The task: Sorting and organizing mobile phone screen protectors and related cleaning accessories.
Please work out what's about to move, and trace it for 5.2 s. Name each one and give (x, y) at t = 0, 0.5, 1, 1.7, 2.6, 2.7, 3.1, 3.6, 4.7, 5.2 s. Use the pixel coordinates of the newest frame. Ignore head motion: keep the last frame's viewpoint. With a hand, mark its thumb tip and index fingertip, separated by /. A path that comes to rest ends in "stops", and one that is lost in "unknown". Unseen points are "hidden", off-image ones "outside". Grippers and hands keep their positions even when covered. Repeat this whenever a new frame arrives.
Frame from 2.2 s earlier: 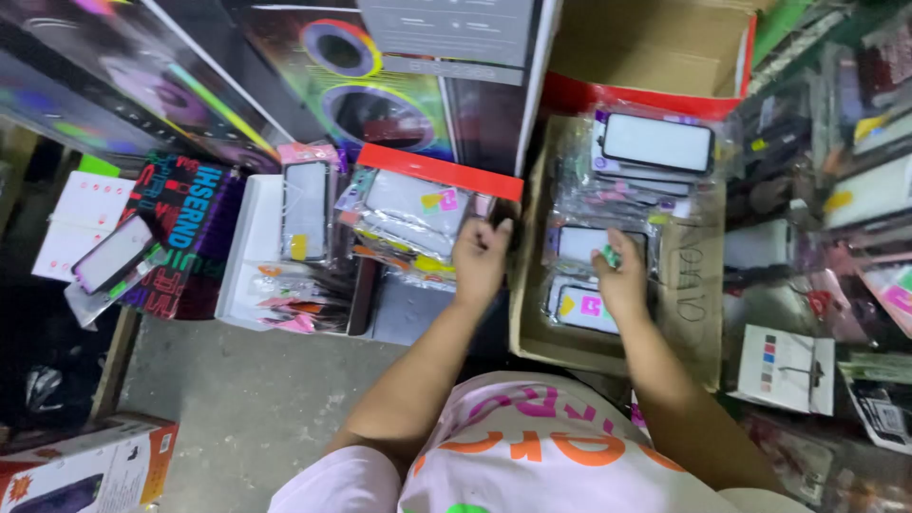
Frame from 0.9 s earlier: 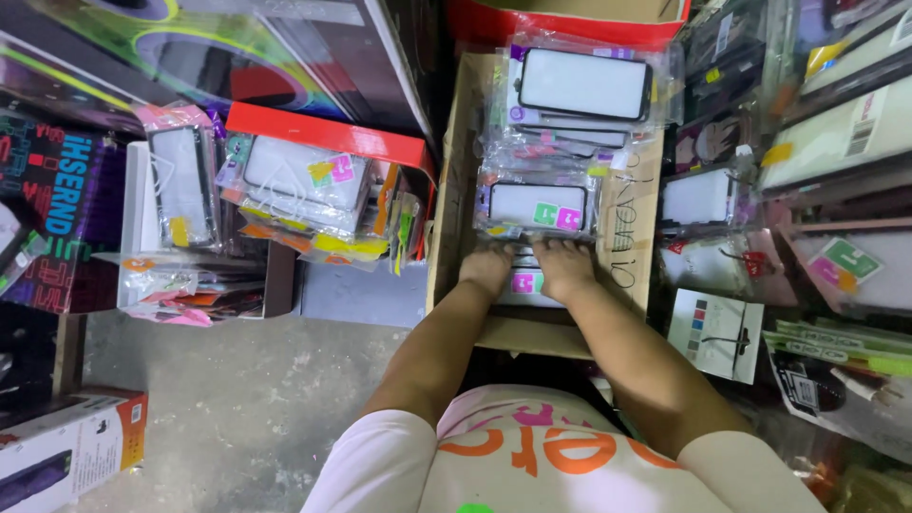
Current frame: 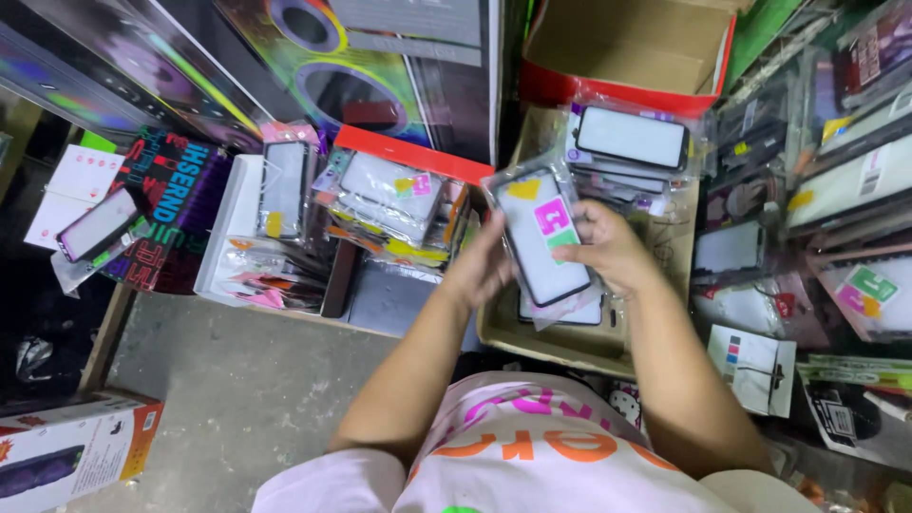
black-edged screen protector with wipe packets: (544, 239) (481, 236) (480, 232) (495, 246) (493, 259) (497, 263) (494, 259) (489, 237) (473, 250) (456, 259)
clear plastic sleeve with yellow sticker: (539, 235) (476, 229) (474, 229) (461, 254) (470, 216) (477, 220) (488, 218) (457, 198) (342, 191) (368, 196)
left hand: (502, 216)/(527, 207) (484, 248)/(492, 235) (458, 241)/(471, 234) (425, 231)/(432, 197) (385, 231)/(442, 225) (379, 219)/(454, 243) (480, 287)/(487, 281) (477, 270)/(489, 256) (376, 216)/(396, 195) (422, 230)/(437, 222)
right hand: (555, 254)/(558, 218) (500, 247)/(523, 219) (509, 244)/(516, 228) (530, 242)/(530, 224) (523, 249)/(518, 228) (523, 248)/(519, 218) (485, 214)/(485, 202) (502, 217)/(521, 196) (487, 245)/(495, 223) (464, 257)/(498, 189)

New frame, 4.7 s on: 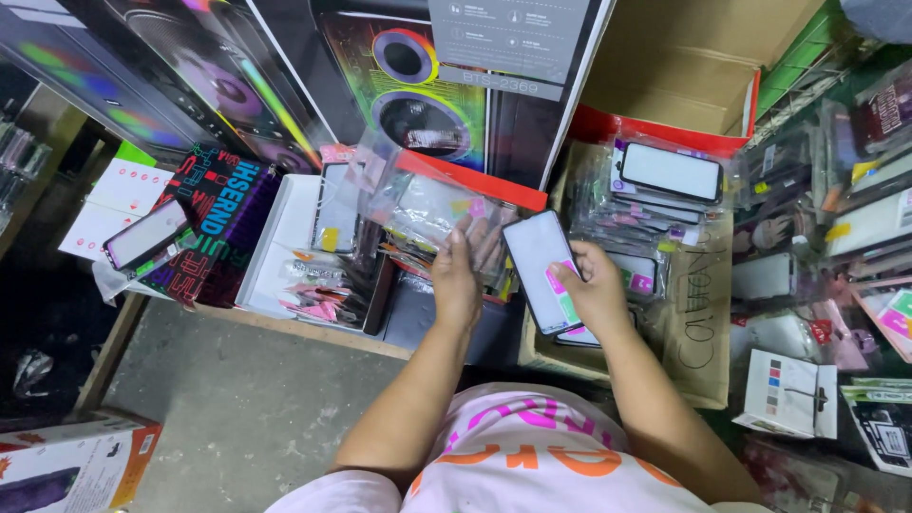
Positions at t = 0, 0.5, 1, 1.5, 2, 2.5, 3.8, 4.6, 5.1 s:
black-edged screen protector with wipe packets: (546, 271) (534, 278) (515, 270) (516, 248) (519, 250) (508, 222) (533, 247) (442, 210) (467, 211)
clear plastic sleeve with yellow sticker: (430, 207) (450, 213) (450, 221) (480, 216) (509, 230) (502, 209) (530, 236) (432, 210) (457, 209)
left hand: (457, 232)/(471, 215) (495, 249)/(505, 243) (480, 246)/(488, 238) (514, 261)/(516, 248) (520, 264)/(527, 255) (517, 262)/(526, 248) (535, 298)/(534, 253) (463, 228)/(470, 254) (487, 231)/(487, 256)
right hand: (554, 267)/(562, 248) (536, 277)/(572, 215) (565, 345)/(554, 246) (552, 309)/(556, 230) (548, 314)/(546, 237) (563, 331)/(557, 257) (570, 246)/(580, 231) (483, 259)/(479, 241) (521, 268)/(517, 250)

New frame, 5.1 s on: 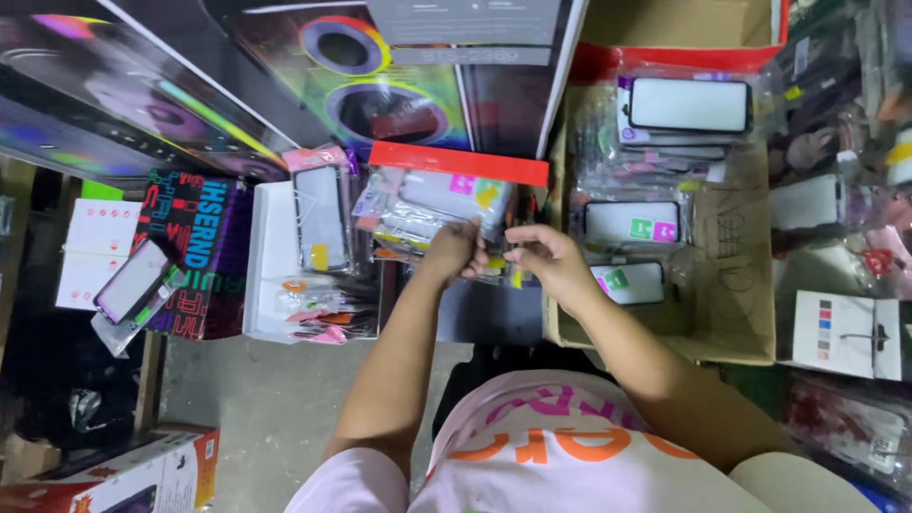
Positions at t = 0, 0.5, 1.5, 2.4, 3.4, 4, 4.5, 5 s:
black-edged screen protector with wipe packets: (450, 195) (418, 184) stops
clear plastic sleeve with yellow sticker: (439, 195) (411, 184) stops
thin-edged screen protector with wipe packets: (627, 284) (627, 284) (620, 300) (611, 230) (543, 233) (530, 260) (520, 270) (518, 280)
clear plastic sleeve with barcode: hidden hidden hidden (627, 225) (413, 225) (402, 220) (388, 222) (395, 224)
left hand: (475, 216)/(480, 242) (566, 228)/(558, 251) (594, 316)/(573, 277) (616, 264)/(604, 247) (453, 251)/(458, 226) (451, 239)/(451, 214) (447, 243)/(444, 211) (451, 239)/(464, 207)
right hand: (518, 255)/(510, 235) (630, 244)/(624, 231) (635, 295)/(635, 272) (644, 232)/(654, 213) (553, 239)/(558, 194) (541, 267)/(553, 217) (528, 274)/(536, 225) (529, 285)/(542, 211)

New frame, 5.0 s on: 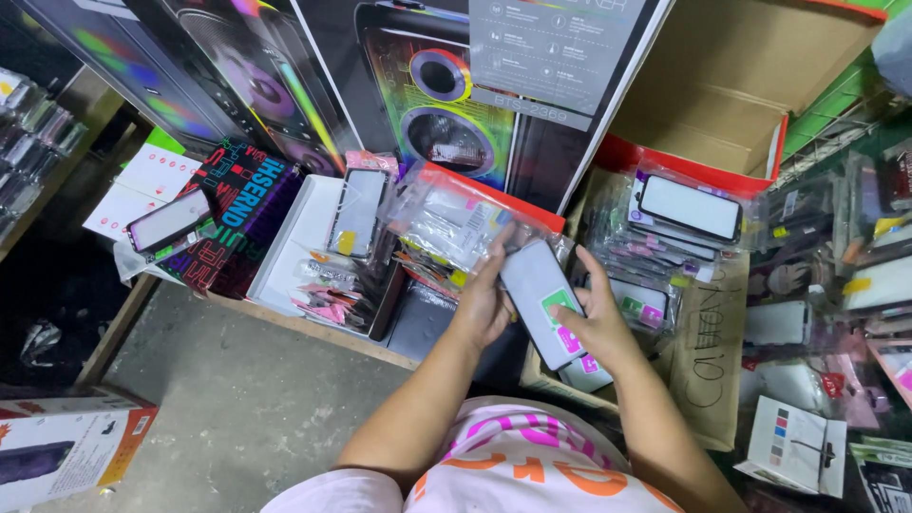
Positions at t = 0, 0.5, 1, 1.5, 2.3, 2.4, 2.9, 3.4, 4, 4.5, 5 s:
thin-edged screen protector with wipe packets: (546, 302) (542, 300) (531, 261) (516, 236) (515, 252) (512, 259) (452, 251) (460, 226) (477, 228) (483, 230) (467, 217)
clear plastic sleeve with barcode: (456, 222) (487, 232) (517, 242) (512, 228) (512, 242) (510, 250) (442, 244) (450, 223) (468, 225) (476, 229) (461, 215)
left hand: (501, 247)/(517, 226) (528, 274)/(538, 265) (531, 278)/(540, 266) (532, 284)/(537, 257) (525, 317)/(505, 272) (515, 313)/(506, 291) (469, 286)/(467, 283) (477, 244)/(481, 266) (459, 268)/(452, 218) (455, 238)/(456, 207) (513, 264)/(522, 227)
right hand: (553, 311)/(580, 252) (552, 302)/(591, 238) (554, 326)/(575, 240) (557, 346)/(556, 262) (546, 291)/(560, 292) (544, 299)/(555, 297) (497, 300)/(500, 276) (493, 285)/(483, 244) (490, 285)/(493, 244) (500, 279)/(502, 234) (596, 281)/(608, 249)

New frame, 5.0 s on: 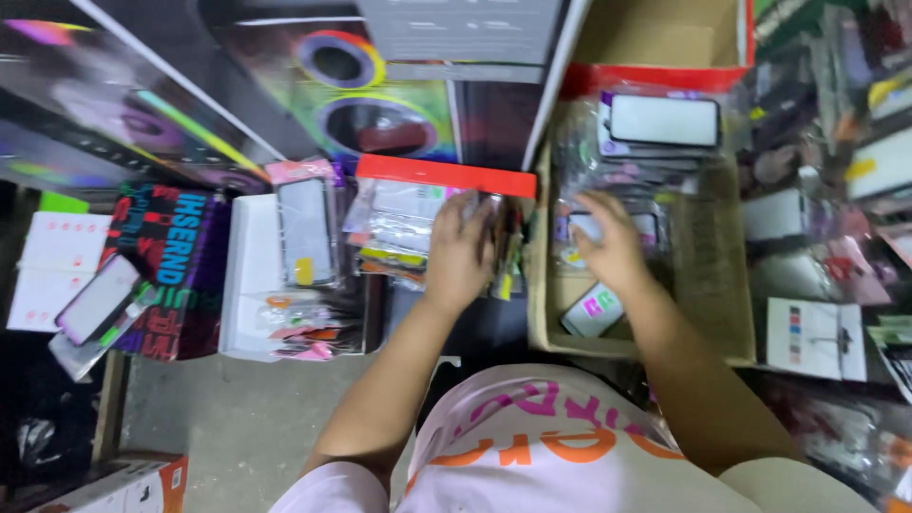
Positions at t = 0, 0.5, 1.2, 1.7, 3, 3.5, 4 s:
black-edged screen protector with wipe packets: (594, 309) (615, 298) (657, 261) (680, 229) (593, 276) (565, 269) (565, 264)
clear plastic sleeve with printed header: hidden hidden hidden hidden (479, 222) (460, 214) (437, 227)
left hand: (481, 243)/(479, 201) (596, 309)/(595, 302) (638, 277)/(629, 267) (595, 260)/(590, 233) (530, 260)/(525, 255) (515, 242)/(526, 226) (459, 227)/(457, 218)
right hand: (574, 229)/(577, 193) (625, 297)/(630, 289) (666, 250)/(674, 234) (683, 231)/(678, 222) (586, 263)/(581, 228) (560, 252)/(551, 221) (564, 249)/(552, 214)

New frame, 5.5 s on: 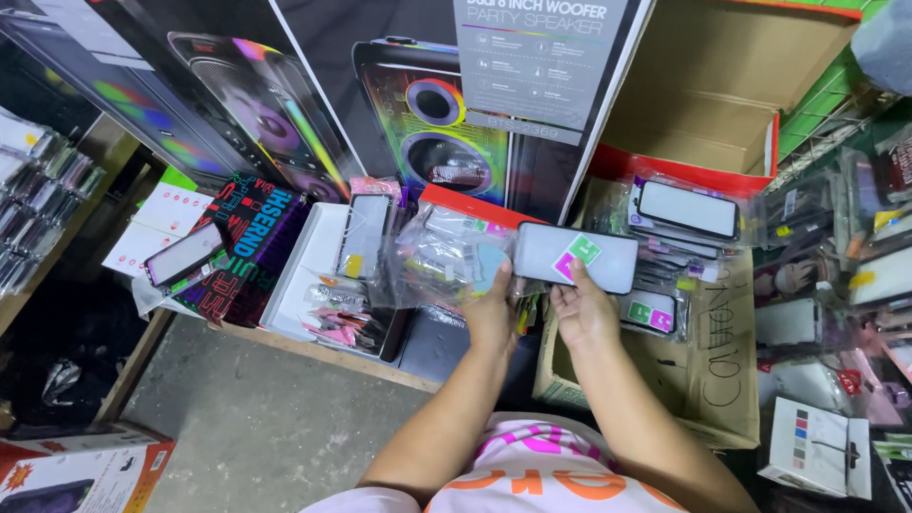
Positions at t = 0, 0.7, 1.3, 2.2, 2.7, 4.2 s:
black-edged screen protector with wipe packets: (576, 258) (529, 267) (498, 272) (513, 254) (528, 273) (462, 255)
clear plastic sleeve with printed header: (445, 265) (447, 268) (479, 265) (513, 251) (524, 272) (457, 251)
left hand: (508, 265)/(499, 256) (504, 271)/(494, 258) (518, 280)/(514, 268) (529, 306)/(535, 276) (501, 278)/(483, 261) (471, 285)/(467, 301)
right hand: (577, 261)/(579, 258) (593, 260)/(594, 263) (555, 299)/(563, 268) (567, 362)/(554, 285) (572, 290)/(570, 290) (493, 300)/(490, 274)

